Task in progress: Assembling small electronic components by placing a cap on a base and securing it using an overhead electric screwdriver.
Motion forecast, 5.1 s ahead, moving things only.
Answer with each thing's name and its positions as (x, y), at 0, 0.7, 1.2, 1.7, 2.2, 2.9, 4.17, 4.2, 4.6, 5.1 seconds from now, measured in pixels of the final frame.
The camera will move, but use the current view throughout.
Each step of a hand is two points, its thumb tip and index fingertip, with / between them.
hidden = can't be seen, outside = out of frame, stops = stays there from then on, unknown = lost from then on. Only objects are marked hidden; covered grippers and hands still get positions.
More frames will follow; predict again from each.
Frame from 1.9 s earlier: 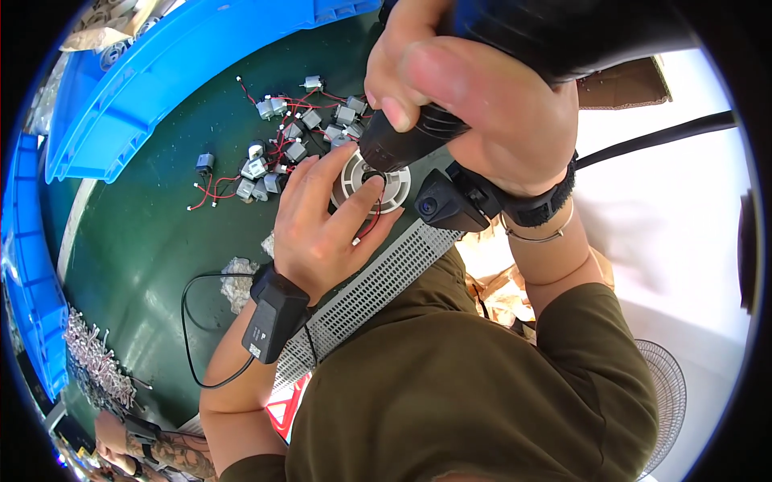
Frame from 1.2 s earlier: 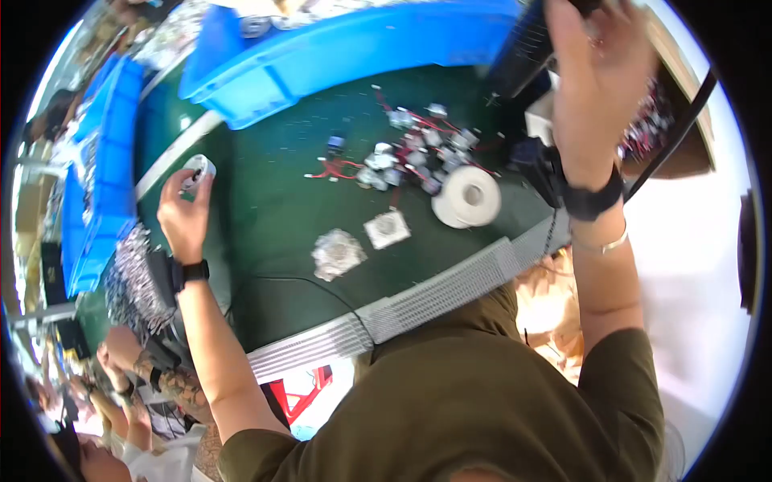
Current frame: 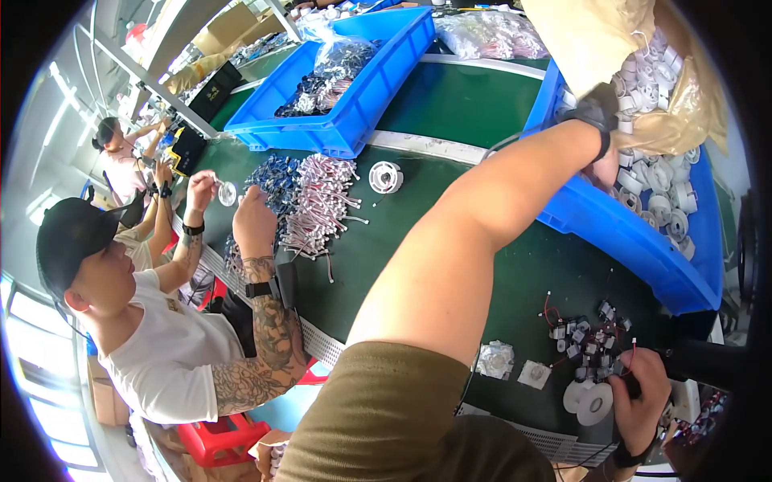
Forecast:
black electric screwdriver: (712, 361) (712, 361) (712, 361) (712, 361) (712, 350) (711, 339) (673, 461) (672, 456) (664, 415) (669, 405)
round white plastic housing: hidden (661, 287) (590, 400) (596, 403) (596, 399) (598, 406) (588, 392) (588, 393) (595, 404) (595, 403)
small motor with red wires: (620, 366) (643, 418) (621, 409) (606, 410) (599, 399) (594, 402) stops
left hand: (600, 196)/(591, 186) (658, 278)/(668, 259) (573, 413)/(609, 385) (572, 416)/(619, 383) (573, 409)/(616, 390) (572, 412)/(596, 407) (568, 407)/(592, 397) (569, 408)/(592, 398) (574, 414)/(594, 403) (573, 415)/(591, 402)
right hand: (615, 387)/(627, 360) (630, 422)/(647, 407) (611, 420)/(629, 402) (604, 418)/(615, 409) (587, 426)/(596, 409) unknown

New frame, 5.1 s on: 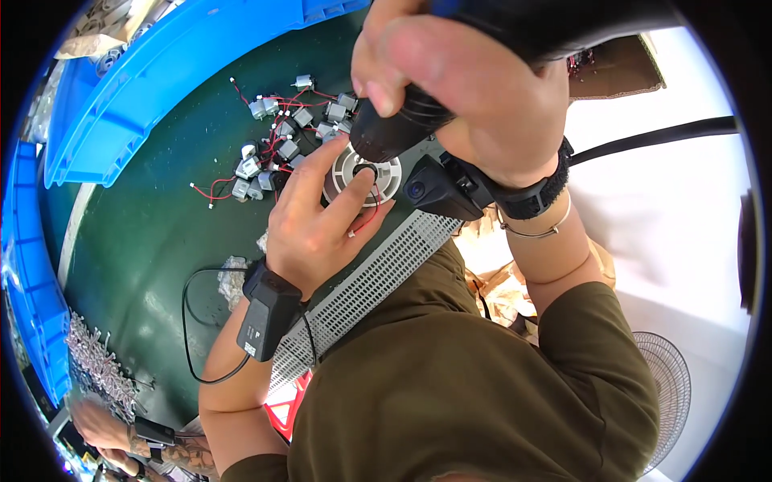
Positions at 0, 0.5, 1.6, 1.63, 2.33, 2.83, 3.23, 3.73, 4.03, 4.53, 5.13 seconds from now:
black electric screwdriver: (470, 58) (481, 46) outside outside outside outside outside outside outside (475, 0) (539, 58)
round white plastic housing: (367, 172) (368, 176) hidden hidden hidden (98, 273) stops
round white plastic housing: hidden hidden hidden hidden (166, 117) (357, 174) (359, 175) (353, 174) (365, 176) (359, 175) (349, 180)
small motor with red wires: hidden hidden hidden hidden (321, 101) (377, 160) (365, 172) (365, 173) (365, 174) (358, 174) (346, 180)
right hand: (365, 55)/(370, 1) (347, 92)/outside (253, 172)/(228, 152) (223, 207)/(193, 191) (338, 104)/(334, 85) (391, 173)/(378, 141) (397, 179)/(370, 169) (402, 196)/(364, 180) outside unknown

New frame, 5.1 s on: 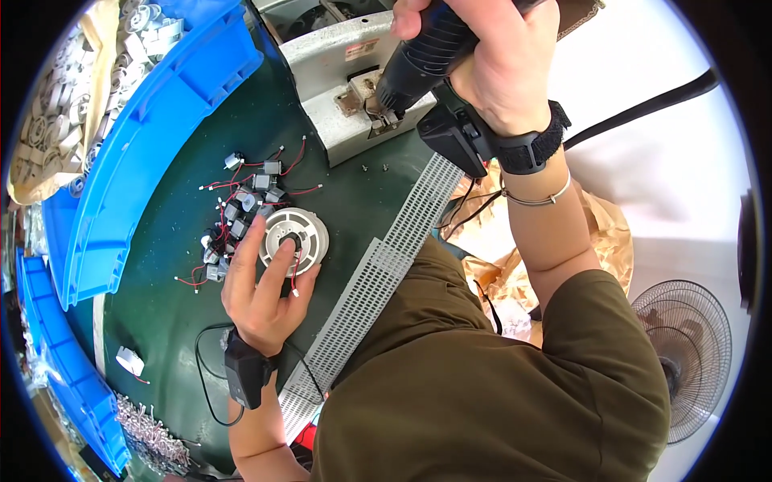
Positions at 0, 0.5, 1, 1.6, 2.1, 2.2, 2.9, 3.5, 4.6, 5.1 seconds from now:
black electric screwdriver: (444, 36) (451, 47) (456, 45) (460, 46) (489, 56) (491, 55) (416, 61) (439, 45) (396, 56) (234, 23)
round white plastic housing: (294, 240) (293, 241) (293, 241) (292, 240) (294, 238) (294, 238) (302, 237) (302, 238) (296, 240) (124, 350)
small motor with red wires: (291, 241) (291, 242) (291, 242) (291, 241) (292, 239) (293, 239) (304, 231) (306, 233) (306, 230) hidden
right hand: outside outside outside outside outside outside (160, 136)/(174, 47) (192, 152)/(192, 55) (133, 233)/(129, 105) (221, 259)/(211, 242)

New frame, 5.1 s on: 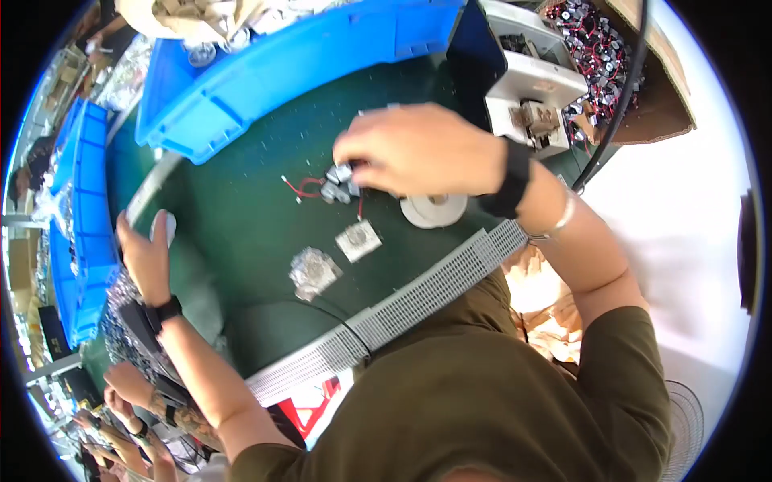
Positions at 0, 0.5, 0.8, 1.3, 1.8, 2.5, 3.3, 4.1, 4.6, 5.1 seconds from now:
black electric screwdriver: (443, 10) outside outside outside outside outside (504, 46) (578, 117) (613, 148) (556, 124)
round white plastic housing: (165, 227) hidden hidden hidden (175, 245) stops
round white plastic housing: hidden hidden hidden (299, 109) (445, 198) (433, 194) (433, 197) (418, 205) (433, 200) (440, 196)
small motor with red wires: hidden hidden (380, 121) (487, 94) (493, 150) (440, 198) (429, 197) (421, 202) (435, 198) (438, 194)
left hand: (156, 213)/(127, 211) (250, 1)/outside (265, 2)/outside (318, 150)/(292, 65) (447, 221)/(442, 162) (448, 221)/(436, 158) (426, 227)/(432, 197) (416, 229)/(431, 198) (426, 227)/(435, 196) (434, 223)/(437, 197)
right hand: (363, 181)/(358, 163) (367, 176)/(361, 165) (385, 142)/(370, 124) (501, 93)/(481, 71) (496, 165)/(492, 132) (448, 209)/(444, 189) unknown

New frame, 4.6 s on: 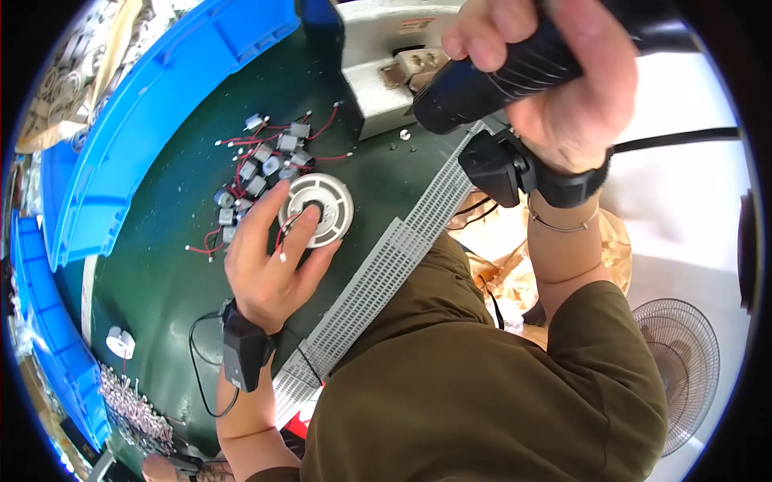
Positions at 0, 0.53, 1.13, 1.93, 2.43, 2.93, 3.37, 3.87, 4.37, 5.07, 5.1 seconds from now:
black electric screwdriver: (525, 66) (446, 61) (461, 69) (348, 10) (112, 20) (112, 20) (112, 20) (112, 20) (112, 20) hidden hidden
round white plastic housing: (315, 210) (300, 218) (306, 217) (104, 304) hidden hidden hidden (107, 346) stops
round white plastic housing: hidden hidden hidden hidden hidden hidden (70, 99) (318, 207) (321, 194) (314, 210) (313, 211)
small motor with red wires: hidden hidden hidden hidden hidden (207, 147) (272, 142) (310, 159) (332, 119) (315, 205) (316, 206)
left hand: (319, 241)/(308, 211) (324, 235)/(309, 211) (329, 239)/(315, 213) (120, 295)/(109, 292) (78, 119)/(77, 111) (142, 51)/(136, 32) (84, 99)/(77, 106) (339, 233)/(311, 174) (359, 220)/(304, 167) (337, 241)/(290, 178) (337, 241)/(291, 178)
right hand: (601, 15)/outside (238, 122)/(236, 21) (274, 139)/(226, 96) outside (256, 202)/(249, 199) (218, 166)/(203, 149) (273, 163)/(262, 121) (326, 168)/(306, 128) (348, 141)/(333, 92) (335, 212)/(306, 195) (334, 214)/(309, 201)

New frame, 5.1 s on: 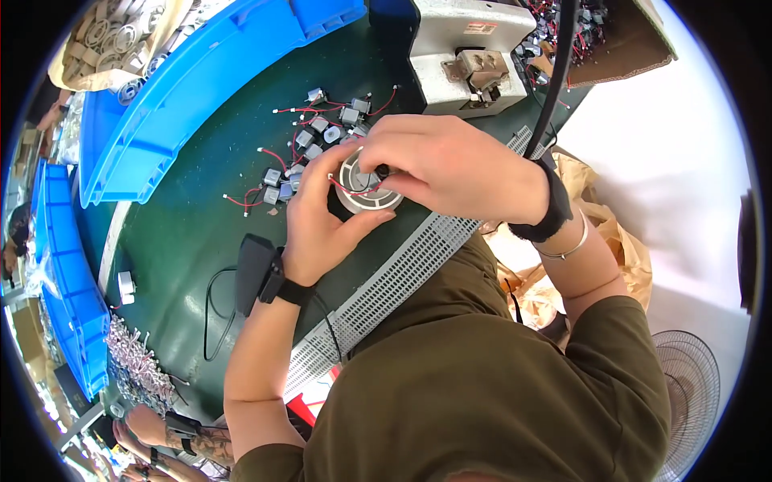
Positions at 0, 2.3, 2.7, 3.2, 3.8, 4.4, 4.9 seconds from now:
black electric screwdriver: hidden (582, 67) (488, 57) (486, 58) (479, 56) (495, 54) (390, 13)
round white plastic housing: (367, 183) (363, 185) (377, 183) (378, 182) (377, 183) (382, 181) (152, 224)
small motor with red wires: (376, 175) (359, 186) (372, 180) (373, 178) (372, 179) (376, 177) hidden
left hand: (384, 217)/(350, 148) (374, 213)/(357, 183) (382, 210)/(367, 183) (384, 209)/(369, 183) (386, 210)/(370, 181) (388, 209)/(372, 180) (168, 231)/(149, 225)
right hand: (391, 186)/(371, 168) (569, 53)/outside (357, 52)/outside (346, 101)/(341, 77) (319, 82)/(305, 29) (346, 91)/(336, 4) outside

